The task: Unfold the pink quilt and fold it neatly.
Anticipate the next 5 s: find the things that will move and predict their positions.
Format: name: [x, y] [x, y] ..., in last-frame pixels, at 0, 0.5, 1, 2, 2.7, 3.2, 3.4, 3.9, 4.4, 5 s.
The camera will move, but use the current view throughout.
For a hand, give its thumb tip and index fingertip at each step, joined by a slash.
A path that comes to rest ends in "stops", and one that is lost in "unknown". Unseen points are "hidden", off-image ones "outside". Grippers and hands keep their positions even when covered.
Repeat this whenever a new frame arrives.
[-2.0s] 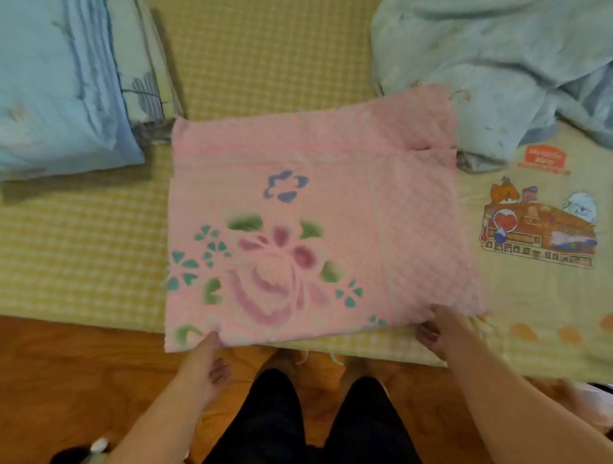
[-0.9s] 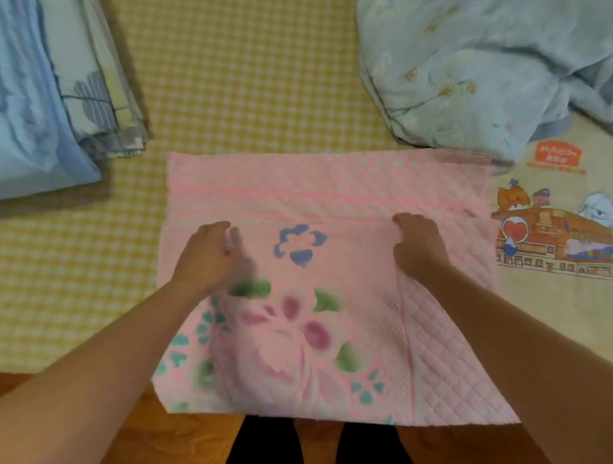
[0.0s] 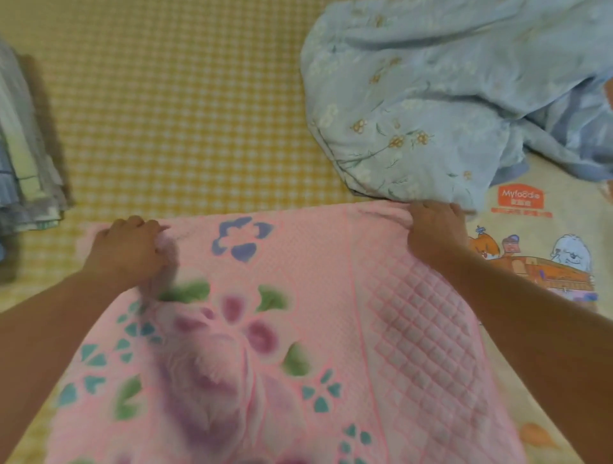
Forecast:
pink floral quilt: [292, 340] [294, 342] [306, 321] [287, 322] [289, 320] [292, 322] [292, 337] [288, 351] [288, 352] [285, 331]
gray floral quilt: [460, 91] [460, 91] [460, 91] [460, 91] [460, 91] [460, 91] [460, 91] [463, 85] [470, 66] [479, 89]
left hand: [159, 250]/[154, 231] [233, 245]/[238, 248] [292, 239]/[286, 233] [263, 253]/[266, 233] [230, 233]/[230, 222] [248, 230]/[232, 223] [240, 294]/[232, 274] [237, 308]/[234, 291] [240, 310]/[238, 294] [251, 286]/[250, 269]
right hand: [425, 229]/[416, 214] [439, 247]/[433, 238] [454, 268]/[440, 251] [398, 228]/[401, 204] [441, 198]/[446, 200] [379, 225]/[379, 198] [378, 239]/[372, 214] [437, 175]/[445, 185] [408, 283]/[393, 237] [460, 209]/[471, 203]

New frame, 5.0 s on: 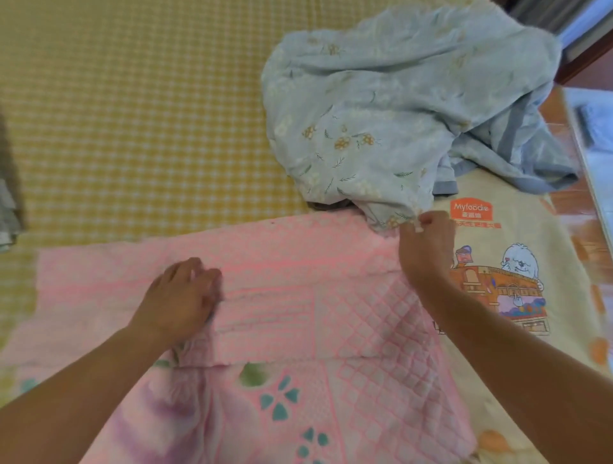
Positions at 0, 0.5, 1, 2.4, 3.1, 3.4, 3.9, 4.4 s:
pink floral quilt: [244, 349] [235, 331] [237, 343] [262, 327] [261, 321] [252, 322] [249, 320] [246, 325]
gray floral quilt: [417, 113] [408, 94] [400, 76] stops
left hand: [208, 305]/[210, 287] [211, 291]/[220, 269] [213, 302]/[217, 279] [256, 230]/[259, 231] [227, 237]/[222, 237] [243, 251]/[246, 231] [206, 265]/[180, 266] [170, 263]/[161, 248]

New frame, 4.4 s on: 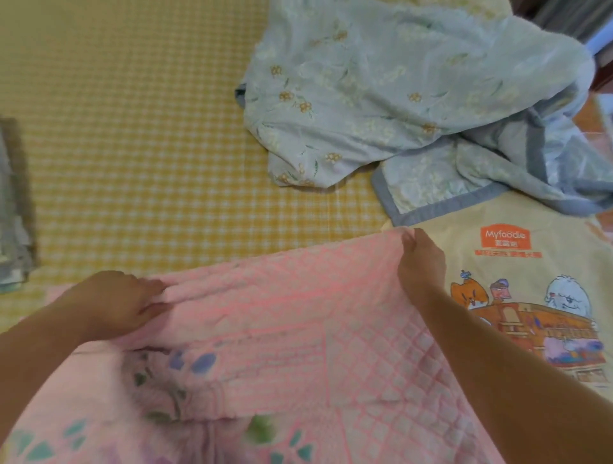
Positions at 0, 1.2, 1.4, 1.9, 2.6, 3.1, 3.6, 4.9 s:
pink floral quilt: [254, 373] [251, 409] [268, 406] [256, 392] [239, 393] [247, 398] [240, 392] [251, 397]
left hand: [175, 303]/[167, 284] [135, 350]/[127, 318] [140, 432]/[139, 372] [84, 294]/[97, 261] [52, 325]/[29, 295] [46, 412]/[26, 438] [8, 310]/[10, 308] [37, 293]/[32, 294]
right hand: [411, 237]/[407, 244] [308, 331]/[305, 308] [316, 403]/[297, 364] [329, 261]/[321, 238] [302, 277]/[284, 249] [261, 289]/[251, 260] [261, 282]/[252, 256] [288, 266]/[283, 252]

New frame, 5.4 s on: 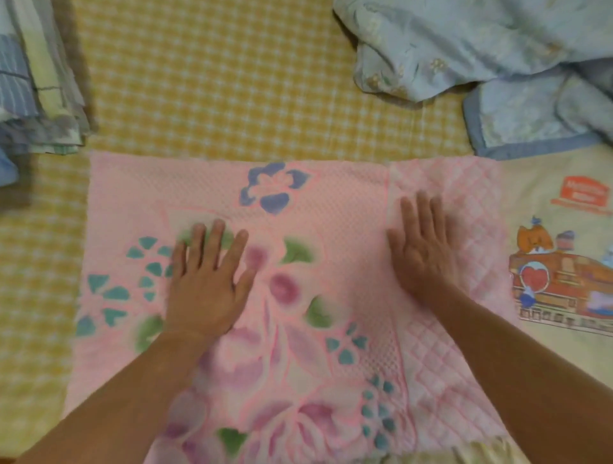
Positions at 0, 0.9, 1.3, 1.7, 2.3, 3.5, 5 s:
pink floral quilt: [297, 306] [323, 302] [298, 324] [301, 335] [463, 331] [444, 300] [467, 315]
left hand: [250, 272]/[241, 238] [159, 361]/[136, 325] [118, 436]/[80, 424] [86, 463]/[122, 416] [547, 405]/[511, 329] outside/[391, 403] [422, 293]/[408, 253]
right hand: [390, 230]/[404, 201] [306, 213]/[315, 191] [317, 423]/[324, 375] [305, 429]/[319, 387] [530, 302]/[488, 294] [518, 396]/[533, 404] [509, 195]/[532, 166]

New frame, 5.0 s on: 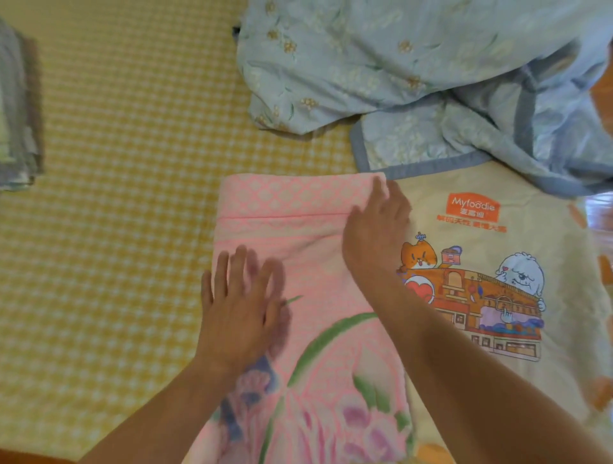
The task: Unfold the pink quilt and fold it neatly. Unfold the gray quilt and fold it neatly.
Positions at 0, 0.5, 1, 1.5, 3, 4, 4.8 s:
pink floral quilt: [306, 320] [313, 305] [313, 287] [276, 259] outside stops
left hand: [274, 301]/[267, 264] [263, 300]/[240, 261] [219, 452]/[223, 437] unknown
right hand: [358, 210]/[377, 183] [347, 263]/[372, 234] [371, 416]/[372, 419] unknown

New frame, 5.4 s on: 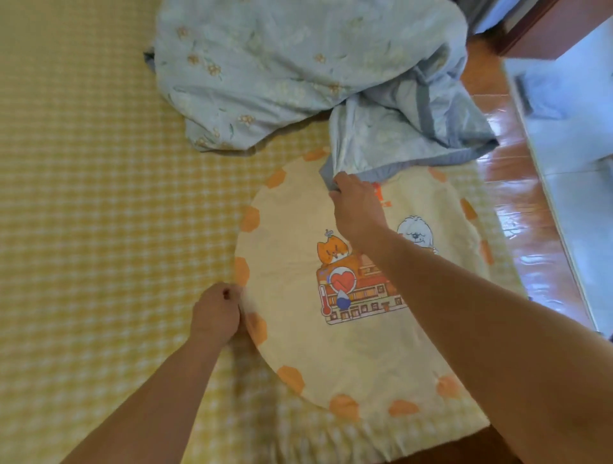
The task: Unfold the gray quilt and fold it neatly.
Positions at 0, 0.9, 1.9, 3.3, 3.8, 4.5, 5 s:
gray floral quilt: [321, 72] hidden hidden hidden hidden outside outside

